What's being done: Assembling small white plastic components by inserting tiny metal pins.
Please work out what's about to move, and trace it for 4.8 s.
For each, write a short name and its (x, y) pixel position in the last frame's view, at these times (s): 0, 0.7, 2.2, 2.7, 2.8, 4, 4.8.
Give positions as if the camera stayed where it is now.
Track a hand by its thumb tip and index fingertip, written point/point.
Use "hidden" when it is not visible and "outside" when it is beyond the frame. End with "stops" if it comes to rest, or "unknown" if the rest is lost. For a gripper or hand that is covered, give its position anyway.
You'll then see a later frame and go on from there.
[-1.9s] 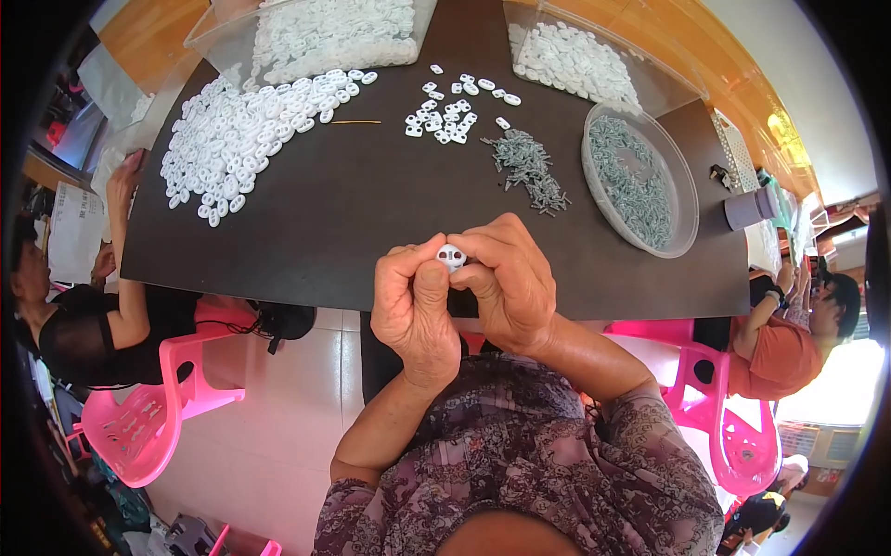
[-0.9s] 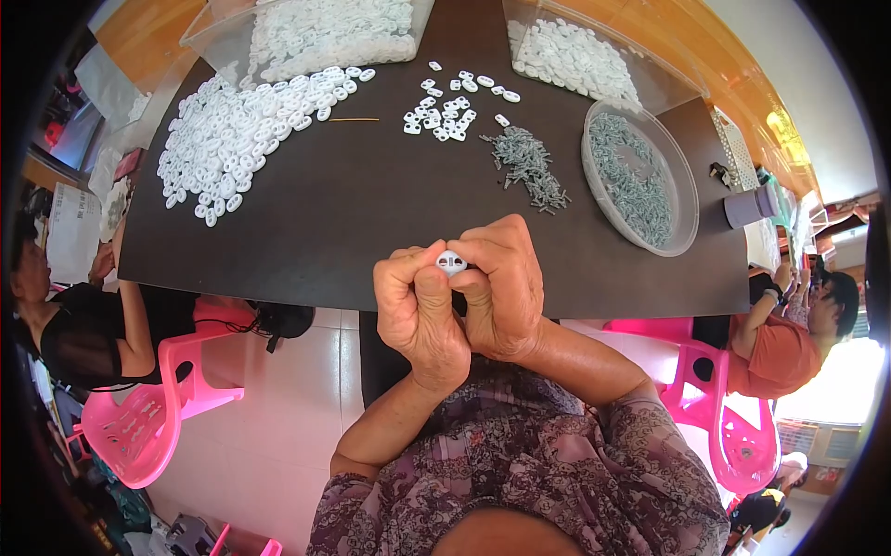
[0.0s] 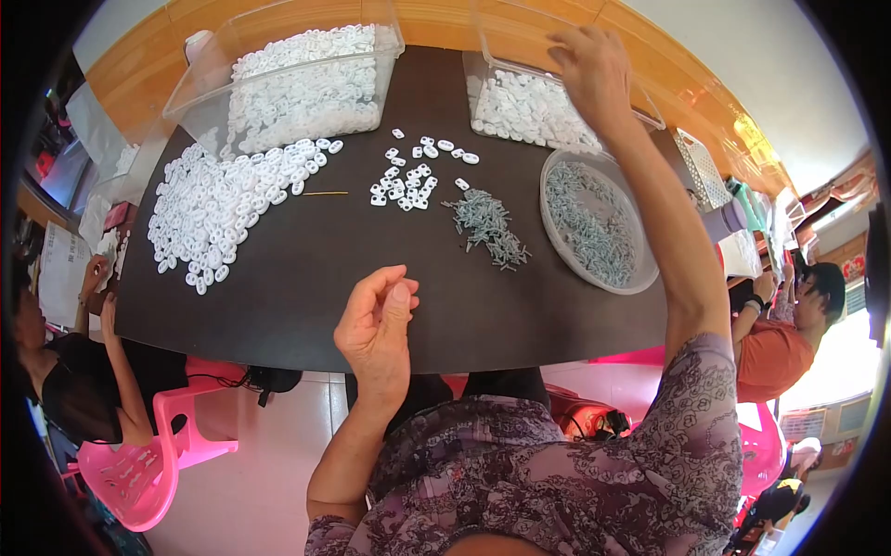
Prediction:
white two-hole plastic insert: (462, 183) (449, 176) (396, 289) (396, 298) (396, 299) (400, 313) (378, 293)
tiny grey metal pin: hidden hidden hidden (417, 287) (414, 290) (414, 307) (394, 284)
right hand: (560, 54)/(550, 49) (458, 174)/(467, 174) (446, 202)/(451, 201) (439, 286)/(434, 276) (437, 289)/(432, 279) (423, 303)/(424, 294) (461, 174)/(455, 165)

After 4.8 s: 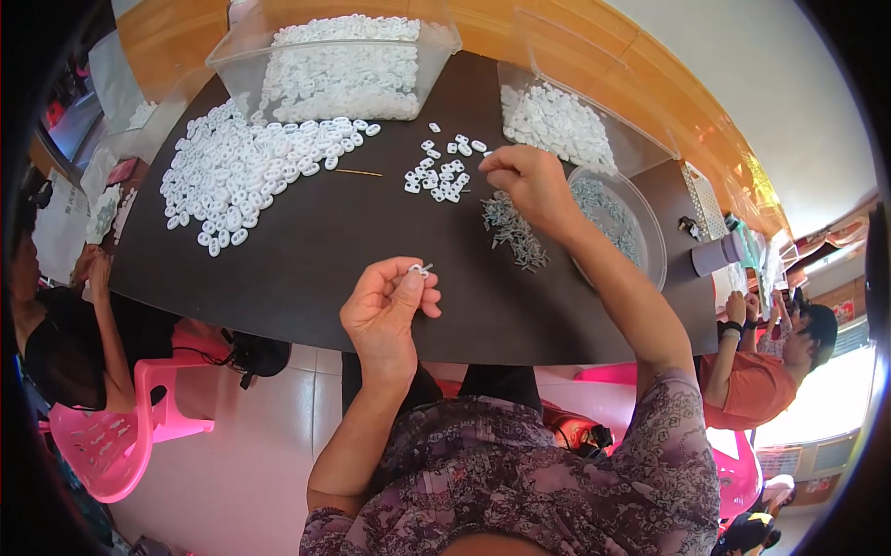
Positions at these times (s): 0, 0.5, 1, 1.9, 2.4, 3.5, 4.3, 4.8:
white two-hole plastic insert: (418, 271) hidden hidden (417, 285) (422, 291) (435, 293) (472, 291) (563, 299)
tiny grey metal pin: (427, 267) hidden hidden (427, 278) (432, 286) hidden hidden hidden
white oval plastic shell: (479, 146) (479, 146) (478, 144) (442, 280) (445, 277) (437, 288) (483, 285) (586, 292)
right hand: (496, 174)/(491, 165) (512, 153)/(504, 148) (490, 146)/(488, 141) (453, 274)/(445, 266) (455, 270)/(443, 259) (453, 282)/(446, 271) (480, 296)/(476, 269) (559, 309)/(574, 283)

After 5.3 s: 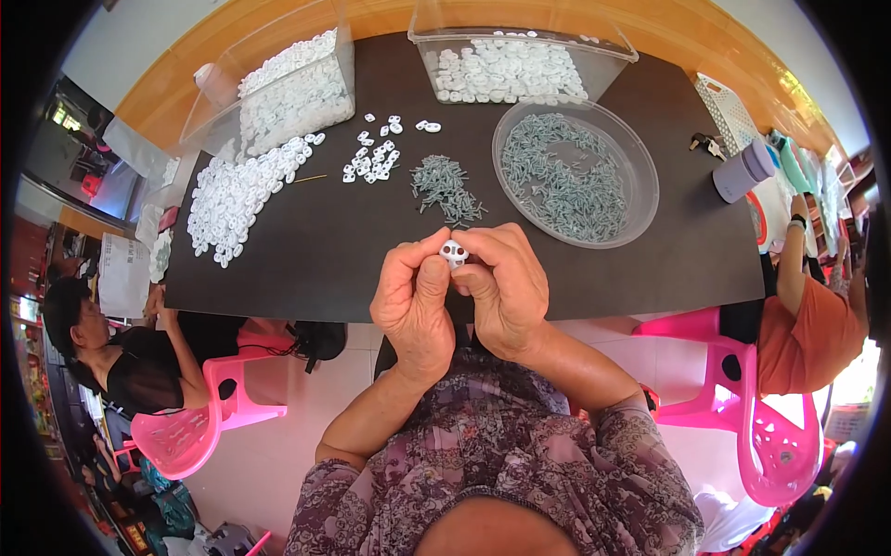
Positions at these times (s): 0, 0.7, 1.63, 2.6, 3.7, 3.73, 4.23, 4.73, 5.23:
white two-hole plastic insert: (454, 260) (381, 268) (366, 262) hidden hidden hidden hidden hidden hidden
white oval plastic shell: (454, 250) (379, 259) (366, 257) hidden hidden hidden hidden hidden hidden
white two-hole plastic insert: (384, 131) (384, 131) (384, 131) (384, 131) hidden hidden hidden (373, 209) (367, 237)
tiny grey metal pin: hidden hidden hidden hidden hidden hidden hidden (401, 213) (375, 237)
left hand: (435, 263)/(439, 239) (363, 273)/(369, 251) (354, 262)/(365, 254) (362, 227)/(370, 219) (381, 120)/(380, 119) (383, 121)/(381, 121) (384, 124)/(386, 121) (372, 209)/(373, 201) (358, 235)/(365, 229)
right hand: (450, 267)/(463, 236) (377, 278)/(382, 245) (367, 258)/(370, 244) (413, 160)/(414, 153) (483, 164)/(481, 153) (486, 167)/(483, 156) (472, 185)/(465, 175) (411, 216)/(406, 202) (387, 238)/(382, 221)

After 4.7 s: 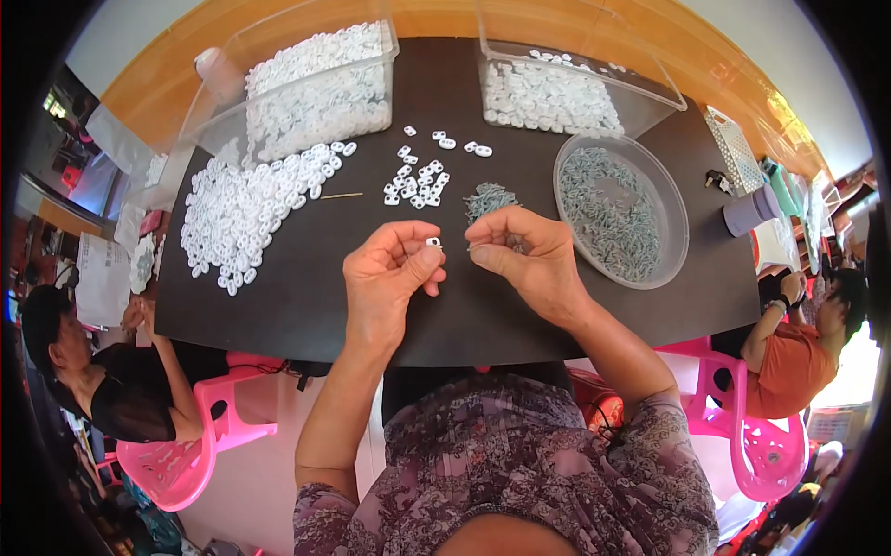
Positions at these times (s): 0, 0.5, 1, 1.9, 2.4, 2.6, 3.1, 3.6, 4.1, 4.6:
white two-hole plastic insert: (433, 243) (423, 278) (418, 285) (424, 294) (418, 289) (423, 283) (414, 283) (415, 280) (415, 278) (433, 293)
tiny grey metal pin: (468, 250) (441, 277) (439, 286) (437, 292) (429, 287) (436, 281) (428, 278) (428, 275) (429, 272) (436, 278)
white oval plastic shell: (447, 143) (447, 143) (447, 143) (447, 143) (447, 143) (447, 143) (447, 143) (445, 145) (439, 276) (443, 287)
left hand: (438, 246)/(436, 234) (426, 276)/(429, 267) (424, 286)/(428, 268) (433, 296)/(435, 283) (426, 289)/(429, 277) (427, 285)/(432, 273) (418, 283)/(422, 270) unknown
right hand: (480, 255)/(475, 239) (454, 278)/(450, 260) (455, 286)/(449, 267) (449, 290)/(444, 274) (441, 286)/(436, 274) (447, 281)/(442, 265) (484, 140)/(483, 134) (459, 149)/(462, 141) (457, 275)/(452, 262) (461, 281)/(452, 269)

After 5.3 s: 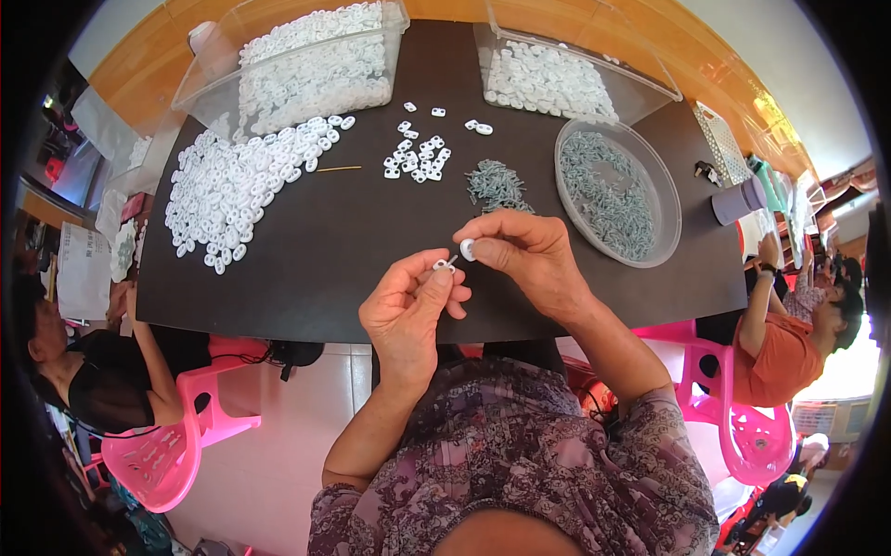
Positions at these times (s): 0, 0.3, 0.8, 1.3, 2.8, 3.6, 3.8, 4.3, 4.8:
white two-hole plastic insert: (444, 265) (443, 266) (441, 266) (439, 269) (446, 260) (450, 263) (446, 264) (438, 274) (426, 288)
white oval plastic shell: (468, 249) (458, 248) (450, 248) (442, 252) (441, 253) (452, 253) (446, 255) (434, 263) (417, 279)
right hand: (476, 248)/(464, 237) (471, 246)/(463, 237) (466, 246)/(457, 238) (462, 247)/(454, 239) (457, 276)/(446, 246) (462, 271)/(457, 242) (454, 272)/(453, 246) (441, 280)/(445, 250) (425, 291)/(432, 262)

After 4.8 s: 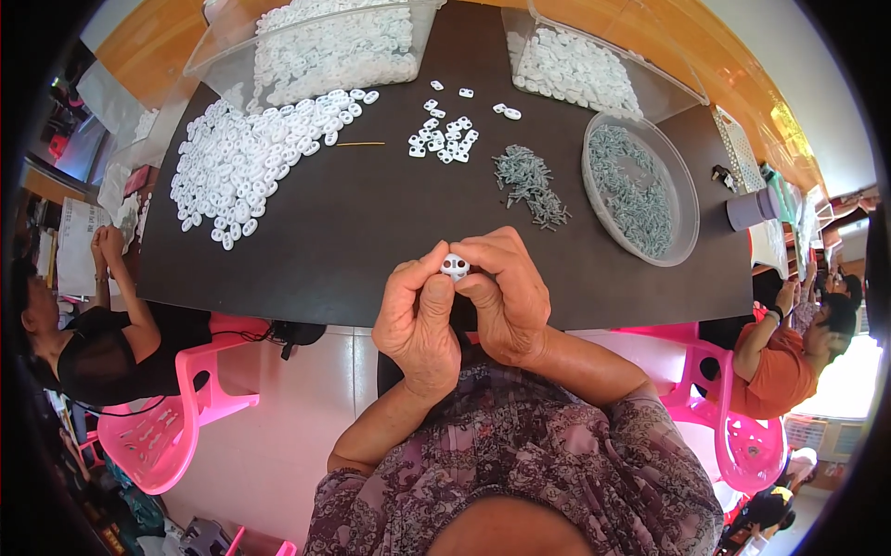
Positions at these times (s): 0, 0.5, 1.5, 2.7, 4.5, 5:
white oval plastic shell: (455, 264) (457, 271) (631, 34) hidden hidden hidden
white two-hole plastic insert: (500, 107) (500, 107) (500, 107) (495, 114) hidden (447, 240)
left hand: (444, 278)/(439, 247) (445, 280)/(444, 258) (449, 238)/(446, 214) (442, 234)/(444, 220) unknown
right hand: (454, 277)/(464, 246) (457, 277)/(465, 255) (640, 46)/(643, 34) (503, 112)/(505, 108) (530, 204)/(519, 197) (518, 202)/(507, 193)

